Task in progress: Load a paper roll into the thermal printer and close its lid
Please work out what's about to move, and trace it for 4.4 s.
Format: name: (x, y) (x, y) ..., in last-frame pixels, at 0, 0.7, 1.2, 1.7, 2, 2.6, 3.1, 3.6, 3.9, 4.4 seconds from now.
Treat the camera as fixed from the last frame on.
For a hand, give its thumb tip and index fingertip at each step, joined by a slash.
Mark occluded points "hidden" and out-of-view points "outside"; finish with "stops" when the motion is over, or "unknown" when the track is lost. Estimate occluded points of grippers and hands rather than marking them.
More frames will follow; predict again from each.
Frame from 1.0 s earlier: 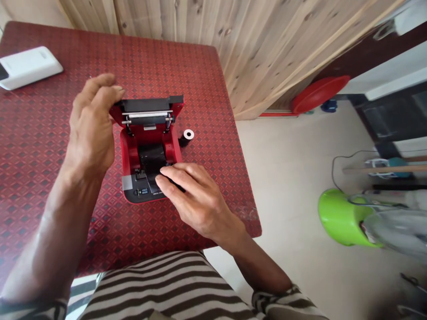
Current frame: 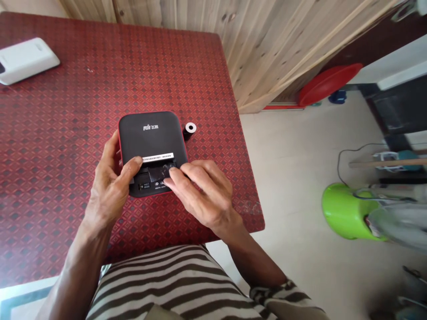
red and black thermal printer: (153, 153) (152, 152) (150, 149) (151, 147) (152, 146) (147, 146) (148, 147) (151, 145) (155, 146) (155, 146)
black paper roll with white ends: hidden hidden (154, 149) (148, 147) (150, 152) (191, 166) stops
black paper roll with white ends: (189, 131) (189, 131) (189, 131) (189, 131) (189, 131) (189, 131) (189, 130) (159, 160) (144, 148) (148, 152)
left hand: (142, 155)/(130, 128) (130, 174)/(125, 148) (129, 175)/(125, 149) (129, 179)/(123, 149) (130, 177)/(124, 149) (129, 178)/(121, 147) (129, 178)/(121, 147) (129, 177)/(123, 148) stops
right hand: (168, 180)/(167, 175) (188, 179)/(187, 159) (196, 165)/(189, 153) (145, 142)/(141, 149) (148, 152)/(145, 148) (187, 171)/(186, 161) (187, 141)/(185, 126) (171, 169)/(161, 151) (150, 142)/(145, 149) (155, 143)/(147, 147)

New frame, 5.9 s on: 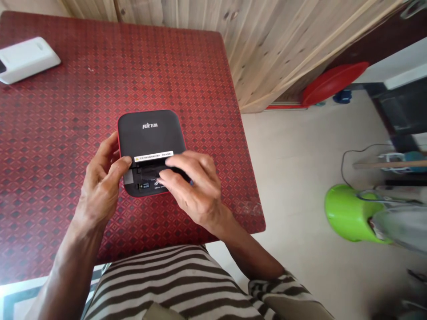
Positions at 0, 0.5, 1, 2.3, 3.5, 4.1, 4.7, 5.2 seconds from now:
black paper roll with white ends: (193, 167) (193, 167) (193, 167) hidden (192, 167) (153, 146) (147, 152) (150, 152)
black paper roll with white ends: hidden hidden hidden (145, 149) (187, 129) stops
left hand: (134, 155)/(131, 131) (129, 161)/(126, 138) (129, 171)/(125, 145) (126, 174)/(124, 149) stops
right hand: (164, 177)/(157, 182) (163, 181)/(164, 181) (209, 172)/(205, 174) (149, 144)/(141, 146) (191, 172)/(189, 161) (162, 150)/(152, 146) (152, 146)/(150, 154) (159, 152)/(138, 158)

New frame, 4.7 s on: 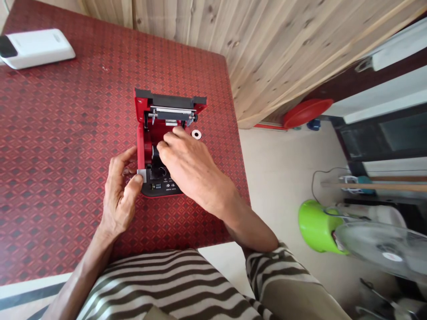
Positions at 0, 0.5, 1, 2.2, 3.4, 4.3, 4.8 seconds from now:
black paper roll with white ends: (159, 153) (163, 154) (167, 150) hidden (168, 149) (159, 143) (208, 150)
left hand: (139, 173)/(139, 148) (139, 173)/(138, 147) (127, 76)/(122, 71) (154, 157)/(150, 125) (146, 168)/(140, 142) (141, 172)/(136, 143) (141, 171)/(136, 143)
right hand: (165, 148)/(160, 156) (172, 154)/(150, 158) (178, 173)/(167, 171) (180, 180)/(174, 184) (210, 170)/(206, 163) (162, 138)/(153, 139) (197, 157)/(195, 145)

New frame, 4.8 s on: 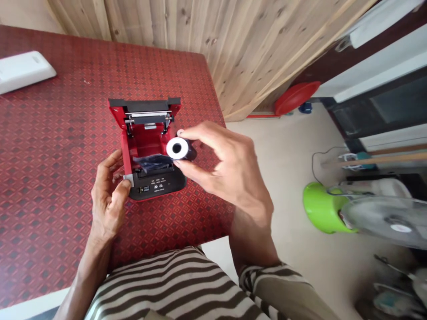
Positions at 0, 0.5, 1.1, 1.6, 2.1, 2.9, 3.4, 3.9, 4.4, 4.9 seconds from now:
black paper roll with white ends: (181, 149) (191, 170) stops
black paper roll with white ends: (181, 133) (181, 133) (185, 134) (151, 152) (146, 154) (150, 155) (155, 155) hidden hidden hidden
left hand: (128, 178)/(121, 151) (129, 179)/(120, 149) (130, 179)/(121, 150) (129, 179)/(124, 152) (129, 179)/(124, 152) (127, 178)/(123, 152) (96, 70)/(109, 80) (139, 158)/(133, 144) (139, 159)/(131, 143) (131, 175)/(125, 156)
right hand: (178, 158)/(174, 147) (184, 178)/(182, 164) (178, 141)/(179, 132) (160, 153)/(150, 154) (155, 149)/(149, 154) (156, 172)/(152, 175) (160, 176)/(154, 178) (163, 183)/(156, 181) (169, 179)/(158, 179) (195, 173)/(189, 167)

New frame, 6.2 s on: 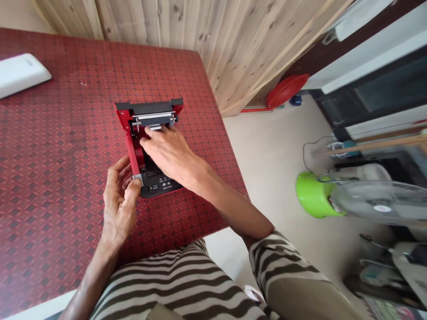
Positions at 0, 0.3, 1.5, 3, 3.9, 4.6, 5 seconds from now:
black paper roll with white ends: (192, 167) (192, 167) (192, 167) (153, 157) (157, 155) hidden hidden
black paper roll with white ends: (151, 156) (151, 155) (186, 135) stops
left hand: (139, 176)/(133, 158) (139, 177)/(132, 158) (133, 187)/(128, 160) (139, 183)/(136, 157) unknown
right hand: (146, 144)/(142, 148) (151, 148)/(145, 149) (179, 141)/(180, 133) (156, 153)/(152, 158) (170, 174)/(163, 178) (169, 178)/(175, 182) (170, 178)/(173, 179)

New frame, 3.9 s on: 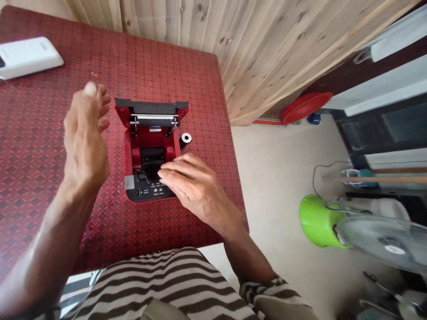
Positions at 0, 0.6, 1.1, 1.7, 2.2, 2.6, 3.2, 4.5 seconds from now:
black paper roll with white ends: (153, 156) hidden hidden hidden hidden (154, 157) (149, 154) (187, 177)
right hand: (162, 179)/(155, 181) (160, 183)/(166, 188) (161, 183)/(165, 185) (195, 186)/(197, 174) (194, 182)/(193, 173) (191, 178)/(188, 169) (140, 145)/(141, 152) (188, 185)/(187, 169)

